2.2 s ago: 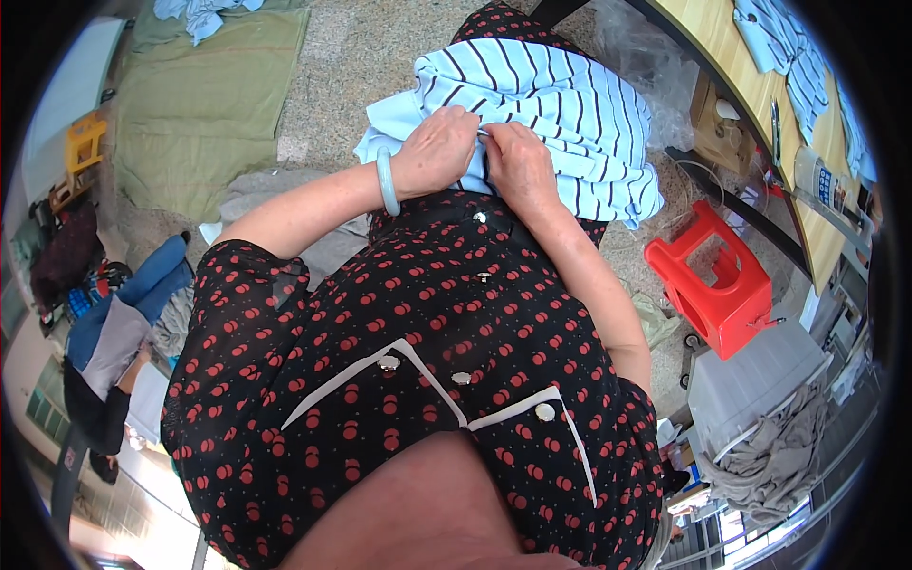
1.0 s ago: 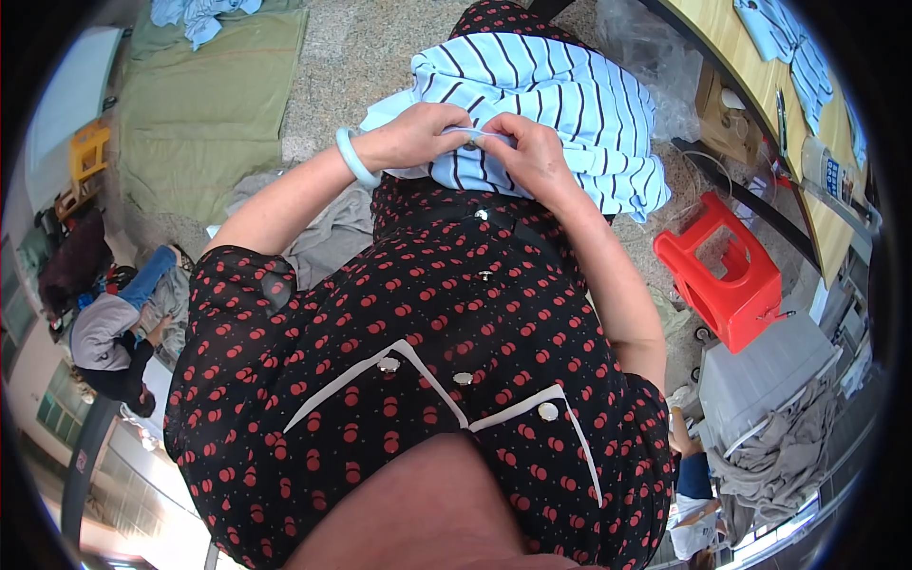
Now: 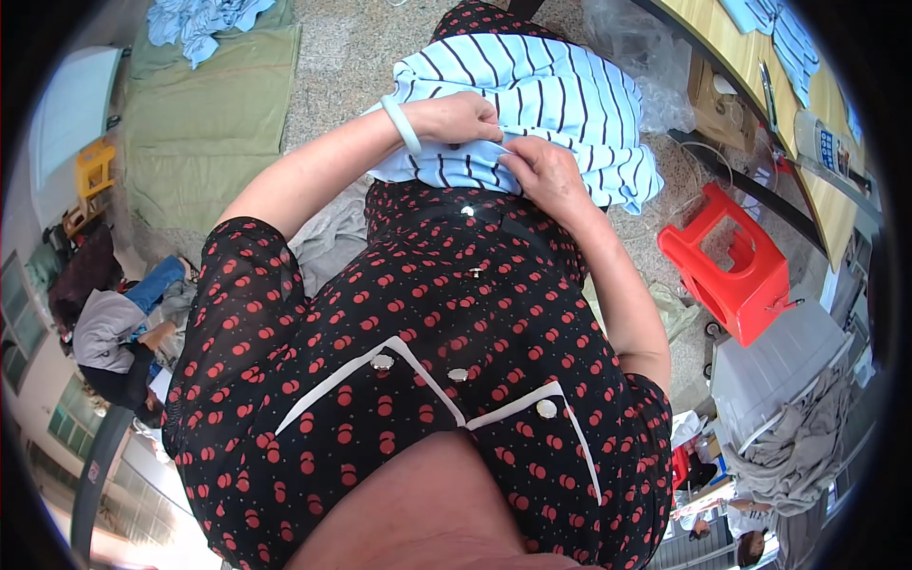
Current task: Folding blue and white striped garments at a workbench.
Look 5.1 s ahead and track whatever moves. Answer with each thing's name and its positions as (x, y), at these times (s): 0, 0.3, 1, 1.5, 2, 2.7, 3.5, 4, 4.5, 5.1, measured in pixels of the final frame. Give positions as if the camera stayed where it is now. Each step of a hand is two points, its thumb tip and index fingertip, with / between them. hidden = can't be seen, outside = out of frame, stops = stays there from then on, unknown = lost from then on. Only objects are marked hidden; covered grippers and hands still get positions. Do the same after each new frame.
light blue striped shirt: (534, 103) (533, 102) (527, 98) (526, 97) (528, 98) (527, 100) (536, 106) (547, 105) (544, 100) (561, 106)
left hand: (500, 138)/(484, 139) (497, 143)/(477, 144) (506, 123)/(491, 138) (497, 134)/(485, 129) (491, 127)/(482, 128) (490, 143)/(487, 141) (526, 162)/(523, 147) (549, 109)/(539, 107) (543, 139)/(520, 140) (534, 131)/(518, 138)
right hand: (506, 161)/(509, 157) (506, 157)/(503, 150) (509, 139)/(511, 128) (514, 137)/(513, 124) (515, 136)/(511, 123) (511, 144)/(515, 139) (536, 173)/(543, 173) (551, 148)/(550, 140) (555, 153)/(554, 149) (548, 149)/(548, 142)

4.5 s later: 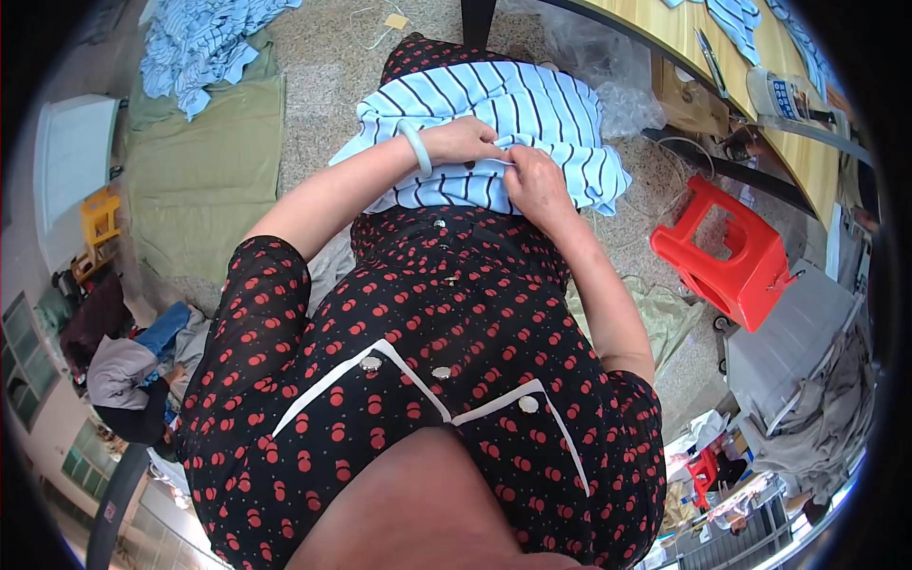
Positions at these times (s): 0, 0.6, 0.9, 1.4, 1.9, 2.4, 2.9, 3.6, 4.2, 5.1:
left hand: (504, 157)/(484, 161) (493, 150)/(480, 160) (489, 149)/(477, 159) (488, 154)/(479, 154) (482, 154)/(476, 156) (473, 155)/(472, 155) (481, 160)/(469, 163) (512, 167)/(506, 165) (510, 186)/(501, 176) (522, 189)/(526, 182)
right hand: (515, 167)/(513, 164) (507, 165)/(506, 159) (503, 162)/(501, 154) (507, 160)/(506, 160) (502, 160)/(498, 152) (495, 166)/(492, 157) (519, 180)/(518, 174) (530, 182)/(523, 174) (519, 192)/(517, 188) (529, 194)/(529, 187)

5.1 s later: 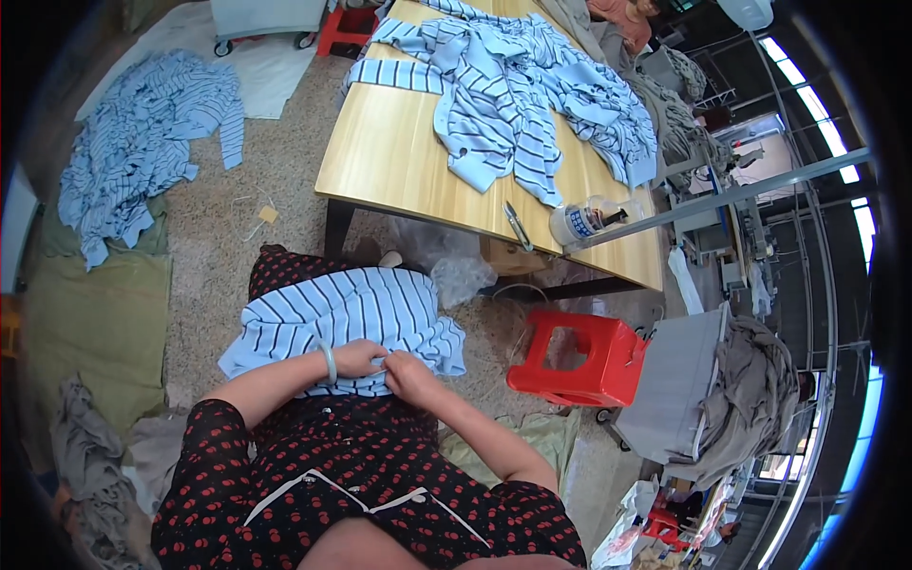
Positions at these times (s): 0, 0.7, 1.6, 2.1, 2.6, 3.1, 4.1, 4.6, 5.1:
light blue striped shirt: (349, 319) (338, 318) (335, 322) (332, 327) (332, 327) (339, 326) (347, 319) (342, 343) hidden
left hand: (382, 371)/(384, 364) (382, 357)/(376, 355) (383, 366)/(371, 364) (384, 368)/(374, 366) (374, 363)/(372, 362) (369, 358)/(365, 359) (363, 361)/(361, 346) (325, 333)/(339, 318) unknown
right hand: (388, 374)/(387, 369) (390, 362)/(384, 357) (386, 364)/(385, 359) (387, 363)/(384, 360) (387, 356)/(383, 352) (388, 355)/(384, 350) (381, 354)/(381, 341) (397, 309)/(393, 296) (437, 239)/(434, 234)

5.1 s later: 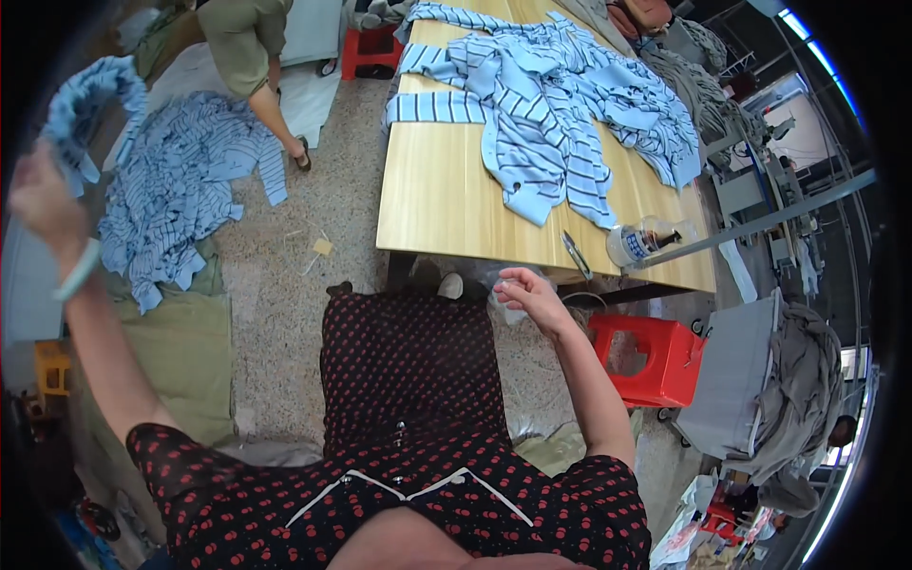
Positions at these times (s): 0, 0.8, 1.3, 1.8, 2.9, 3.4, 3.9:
light blue striped shirt: (539, 140) (548, 142) (552, 98) (548, 105) (607, 223) (620, 233) (594, 422)
left hand: (89, 130)/(80, 127) (437, 205)/(428, 176) (437, 202)/(428, 175) (421, 147)/(416, 150) (467, 119)/(467, 117) (541, 180)/(541, 160) (543, 262)/(548, 248)
right hand: (506, 283)/(502, 276) (497, 136)/(509, 137) (589, 40)/(583, 41) outside (798, 194)/(814, 166) (791, 258)/(781, 179) unknown

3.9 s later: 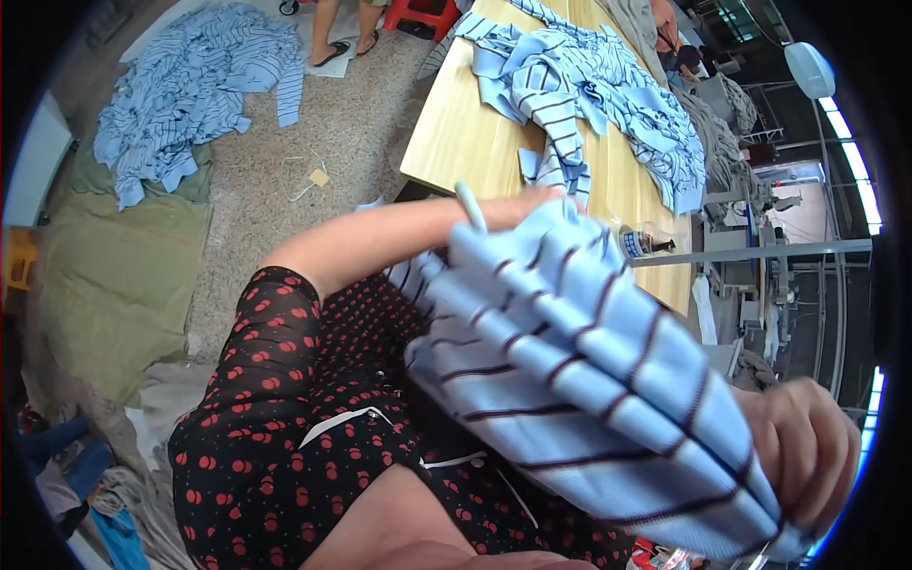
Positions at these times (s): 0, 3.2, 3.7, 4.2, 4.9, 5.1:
light blue striped shirt: (584, 378) (399, 327) (428, 354) (463, 384) (381, 403) (389, 412)
left hand: (555, 219)/(563, 208) (327, 209)/(323, 194) unknown
right hand: (840, 451)/(831, 468) (536, 216)/(516, 209) unknown

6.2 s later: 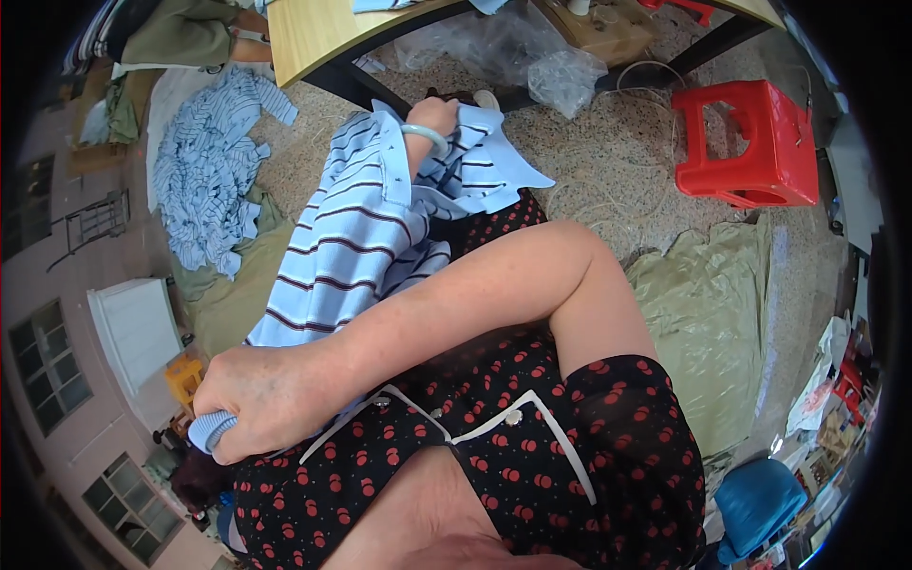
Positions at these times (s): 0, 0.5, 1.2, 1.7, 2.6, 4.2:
light blue striped shirt: (363, 221) (369, 211) (357, 221) (395, 181) (166, 186) (146, 174)
left hand: (465, 104)/(444, 118) (459, 108)/(461, 99) (476, 118)/(468, 100) (423, 187)/(407, 140) unknown
right hand: (229, 454)/(239, 438) (219, 437)/(226, 421) (258, 436)/(256, 413) (442, 49)/(435, 45) (218, 78)/(214, 55) (93, 119)/(99, 109)

